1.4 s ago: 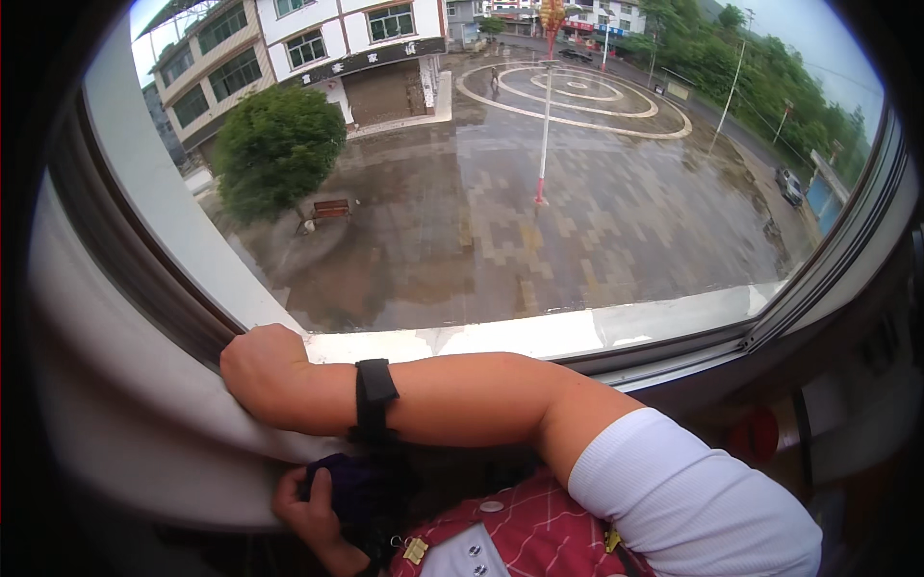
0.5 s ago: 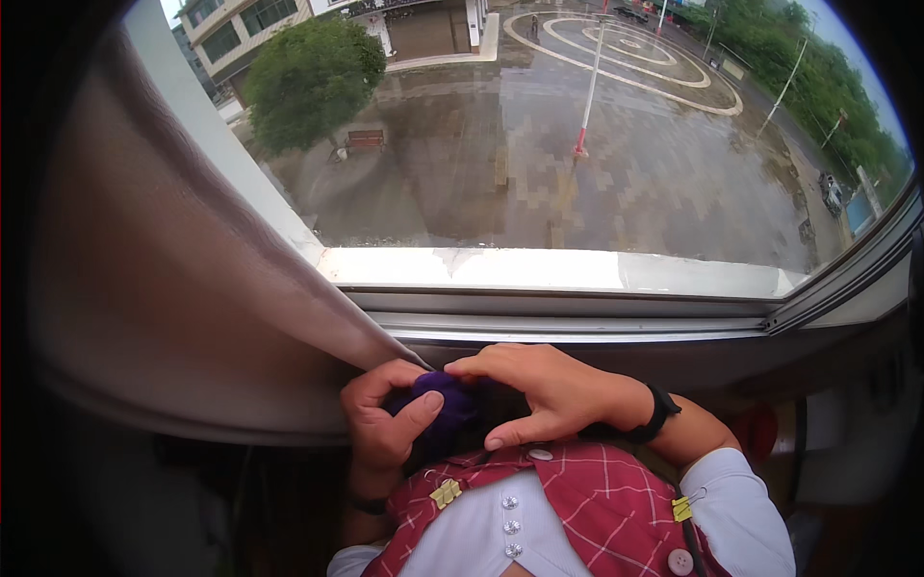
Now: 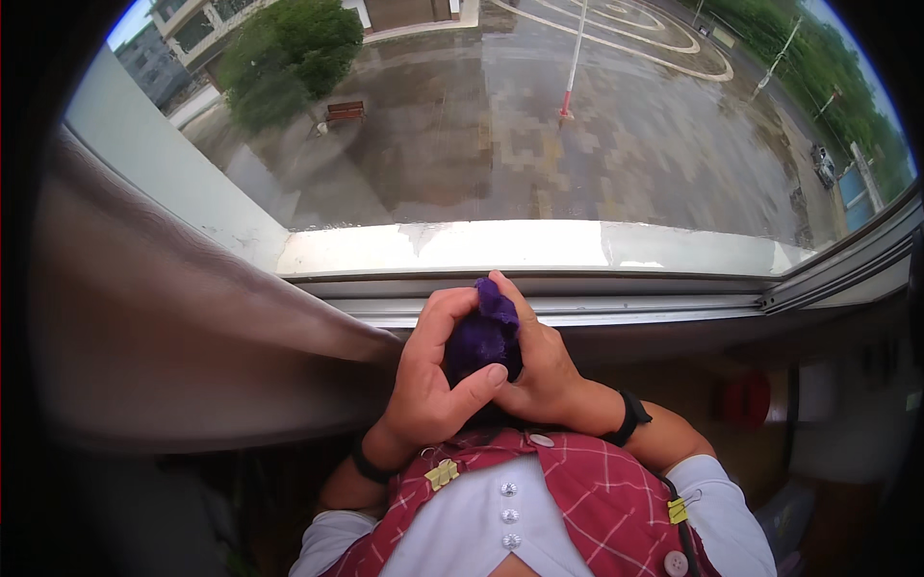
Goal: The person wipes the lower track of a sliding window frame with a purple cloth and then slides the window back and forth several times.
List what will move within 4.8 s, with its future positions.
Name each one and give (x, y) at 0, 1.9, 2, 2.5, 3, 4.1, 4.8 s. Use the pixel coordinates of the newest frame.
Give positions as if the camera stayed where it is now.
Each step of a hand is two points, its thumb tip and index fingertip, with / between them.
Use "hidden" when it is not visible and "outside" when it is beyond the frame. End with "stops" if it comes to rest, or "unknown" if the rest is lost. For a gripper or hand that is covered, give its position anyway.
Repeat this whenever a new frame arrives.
purple cloth: (484, 339) (618, 292) (670, 301) (696, 321) (706, 314) (776, 317) (743, 317)
sliding mesh window screen: (873, 281) (873, 281) (873, 281) (873, 281) (888, 284) hidden (904, 216)
beige curtain: (180, 332) (166, 364) (157, 359) (145, 342) hidden (116, 339) (111, 335)
left hand: (498, 370)/(485, 299) (264, 337)/(269, 326) (277, 324)/(280, 315) (283, 280)/(264, 269) (242, 271)/(237, 267) (274, 280)/(264, 270) (273, 281)/(260, 271)
right hand: (474, 379)/(501, 271) (645, 252)/(673, 218) (707, 258)/(738, 235) (735, 282)/(761, 274) (742, 288)/(761, 290) (805, 307)/(820, 287) (755, 314)/(777, 275)

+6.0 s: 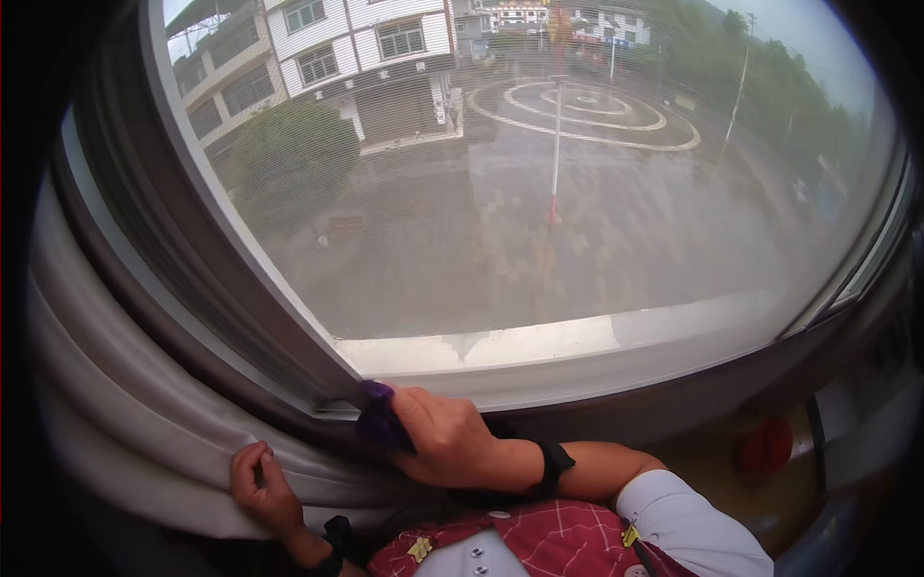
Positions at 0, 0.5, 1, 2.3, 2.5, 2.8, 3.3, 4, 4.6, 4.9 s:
purple cloth: (380, 418) (308, 417) (482, 463) (753, 418) (748, 413) (745, 410) (735, 411) (735, 420) stops
sliding mesh window screen: (556, 195) (512, 187) (548, 199) stops
sliding glass window pane: (875, 247) (875, 247) (875, 247) (875, 247) (875, 247) (875, 247) (875, 247) (832, 197) (774, 204) (793, 209)
beige curtain: (144, 426) (127, 420) (536, 547) (536, 547) (536, 547) (536, 547) hidden hidden hidden hidden
left hand: (262, 457)/(263, 449) (234, 475)/(232, 466) (466, 487)/(459, 450) (763, 423)/(753, 399) (757, 429)/(751, 400) (748, 428)/(745, 396) (737, 417)/(719, 398) (715, 416)/(691, 410) (732, 410)/(715, 396) (738, 406)/(720, 397)
right hand: (397, 441)/(387, 387) (337, 440)/(311, 382) (503, 483)/(481, 414) (826, 372)/(815, 329) (817, 352)/(807, 328) (814, 347)/(812, 332) (865, 315)/(864, 311) (874, 264)/(878, 264) (883, 268)/(876, 265) (877, 271)/(872, 270)

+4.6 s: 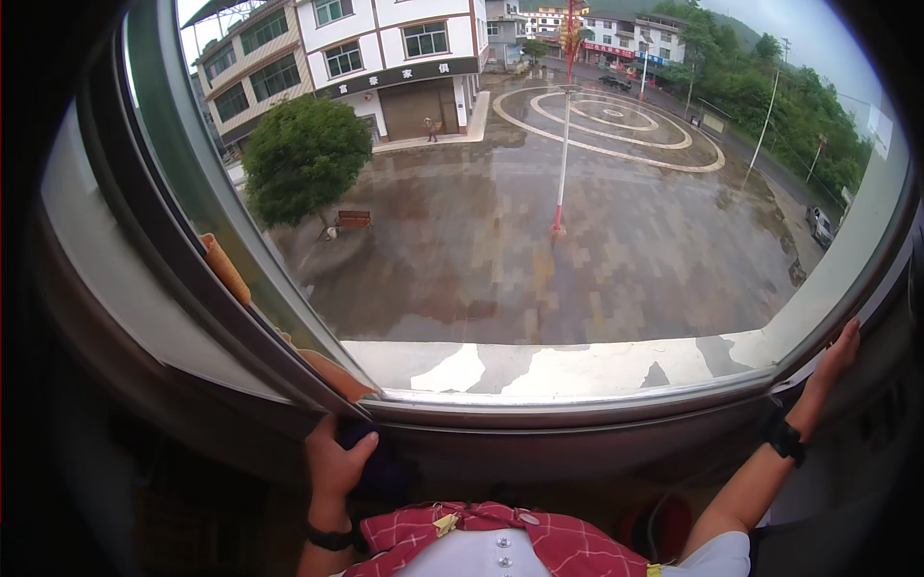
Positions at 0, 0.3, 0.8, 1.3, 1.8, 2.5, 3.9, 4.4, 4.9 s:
purple cloth: (375, 459) (377, 458) (376, 454) (376, 456) (385, 455) (381, 455) (469, 485) (506, 456) (422, 449)
sliding glass window pane: (563, 202) (528, 203) (428, 211) (328, 240) (215, 232) (167, 250) (211, 319) stops
left hand: (371, 436)/(352, 411) (377, 436)/(358, 415) (380, 440)/(365, 416) (381, 440)/(369, 414) (381, 436)/(369, 413) (378, 434)/(371, 418) (447, 505)/(481, 482) (417, 481)/(437, 466) (412, 493)/(436, 477)
right hand: (855, 322)/(846, 316) (830, 327)/(827, 324) (752, 336)/(758, 325) (551, 382)/(592, 324) (374, 420)/(386, 340) (321, 432)/(324, 333) (493, 484)/(494, 478) (613, 442)/(613, 429) (413, 413)/(413, 398)

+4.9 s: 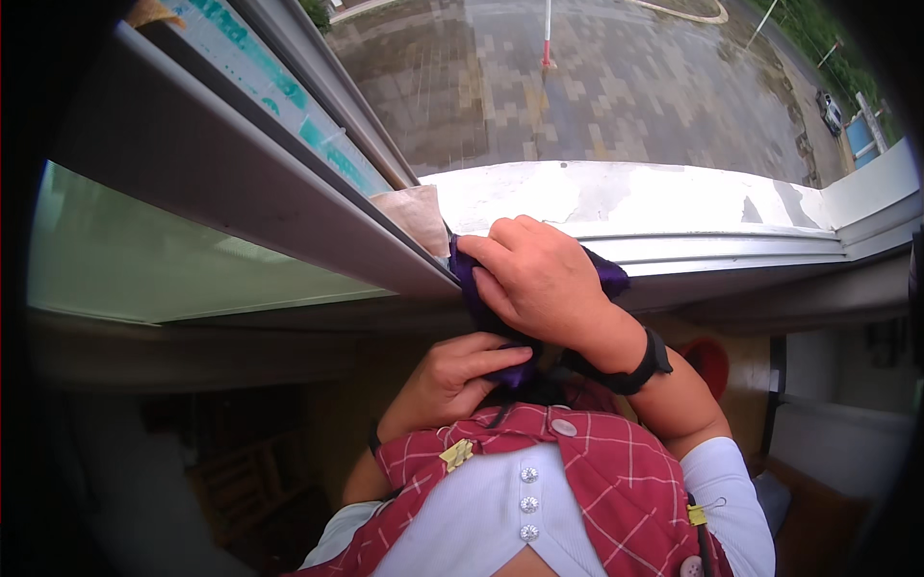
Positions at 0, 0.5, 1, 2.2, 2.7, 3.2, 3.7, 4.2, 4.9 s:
purple cloth: (502, 320) (513, 327) (516, 320) (539, 352) (525, 347) (527, 341) (534, 353) (520, 342) (525, 337)
left hand: (492, 381)/(527, 354) (498, 371)/(537, 347) (497, 375)/(536, 346) (490, 370)/(520, 339) (499, 370)/(531, 336) (498, 370)/(527, 331) (505, 370)/(537, 336) (491, 382)/(522, 347) (486, 381)/(513, 348)
right hand: (482, 272)/(478, 250) (482, 295)/(491, 270) (483, 258)/(472, 248) (476, 257)/(477, 255) (470, 260)/(470, 259) (496, 269)/(481, 265) (498, 277)/(476, 272) (521, 266)/(484, 257) (560, 263)/(525, 258)

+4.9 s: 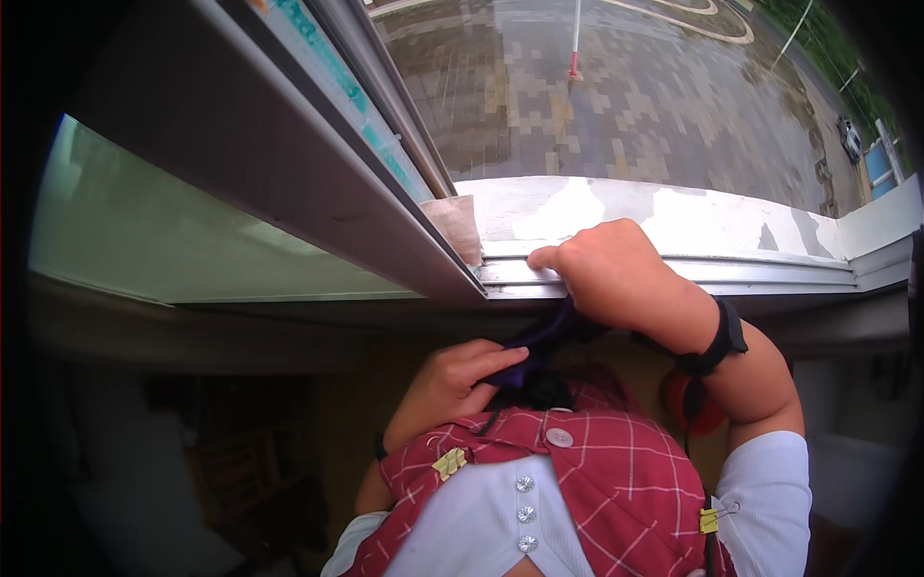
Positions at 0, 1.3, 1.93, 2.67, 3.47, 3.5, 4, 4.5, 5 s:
purple cloth: (537, 343) (630, 327) (568, 326) (529, 332) (544, 358) (544, 357) (536, 359) (575, 331) (591, 336)
left hand: (495, 384)/(525, 352) (524, 381)/(566, 350) (531, 384)/(570, 355) (522, 384)/(553, 352) (515, 374)/(543, 341) (515, 374)/(544, 341) (510, 376)/(536, 343) (518, 376)/(548, 342) (538, 383)/(572, 351)
right hand: (578, 273)/(544, 265) (679, 288)/(684, 262) (562, 260)/(558, 240) (508, 268)/(512, 266) (516, 294)/(514, 287) (517, 294)/(513, 285) (515, 293)/(516, 290) (615, 272)/(615, 272) (626, 282)/(622, 274)

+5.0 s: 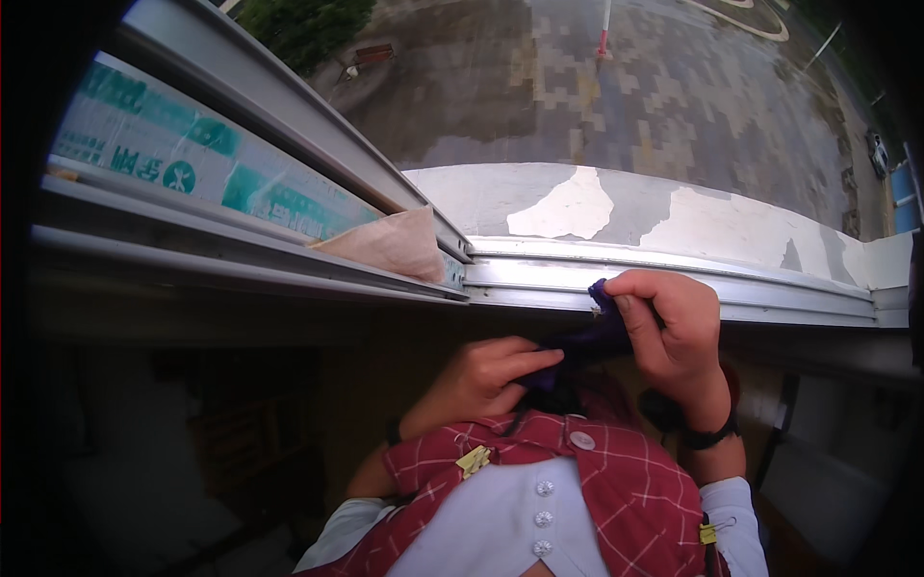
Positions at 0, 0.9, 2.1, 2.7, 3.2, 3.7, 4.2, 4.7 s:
purple cloth: (577, 346) (525, 353) (542, 338) (525, 324) (516, 325) (518, 352) (515, 358) (509, 364)
left hand: (520, 384)/(558, 356) (502, 381)/(536, 350) (511, 379)/(538, 352) (507, 378)/(533, 350) (510, 374)/(540, 346) (508, 366)/(538, 335) (511, 371)/(537, 341) (505, 373)/(531, 344)
right hand: (621, 294)/(617, 285) (494, 274)/(511, 262) (522, 257)/(534, 244) (506, 246)/(515, 234) (486, 254)/(505, 250) (487, 268)/(490, 265) (486, 282)/(499, 275) (499, 295)/(516, 287)

